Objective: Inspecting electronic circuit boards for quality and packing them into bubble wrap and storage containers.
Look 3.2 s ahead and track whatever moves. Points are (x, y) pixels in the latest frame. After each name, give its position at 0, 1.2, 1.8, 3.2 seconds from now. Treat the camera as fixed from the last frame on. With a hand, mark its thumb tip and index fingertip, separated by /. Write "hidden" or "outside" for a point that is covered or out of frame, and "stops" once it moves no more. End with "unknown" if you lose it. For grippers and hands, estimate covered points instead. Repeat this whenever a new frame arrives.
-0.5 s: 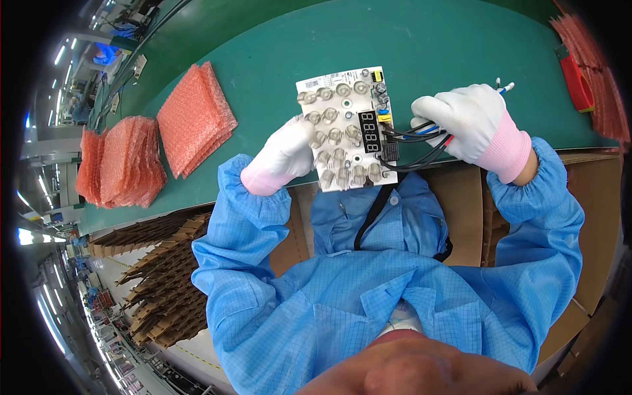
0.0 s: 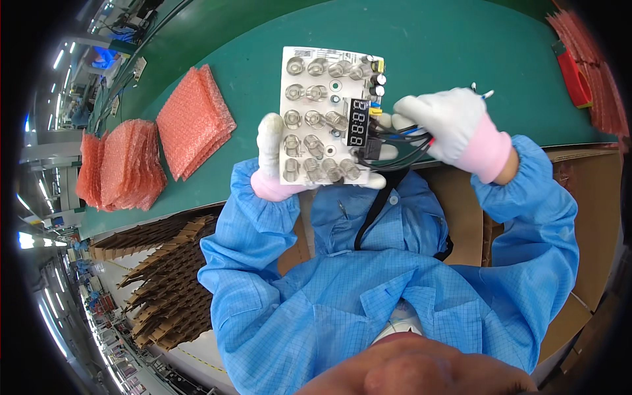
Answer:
circuit board with display, springs and wires: (328, 117) (366, 125) (373, 188) (368, 42)
left hand: (267, 108)/(362, 92) (345, 154)/(376, 110) (329, 226)/(396, 145) (378, 87)/(354, 14)
right hand: (413, 126)/(408, 117) (404, 111)/(428, 118) (430, 173)/(450, 156) (370, 49)/(394, 20)

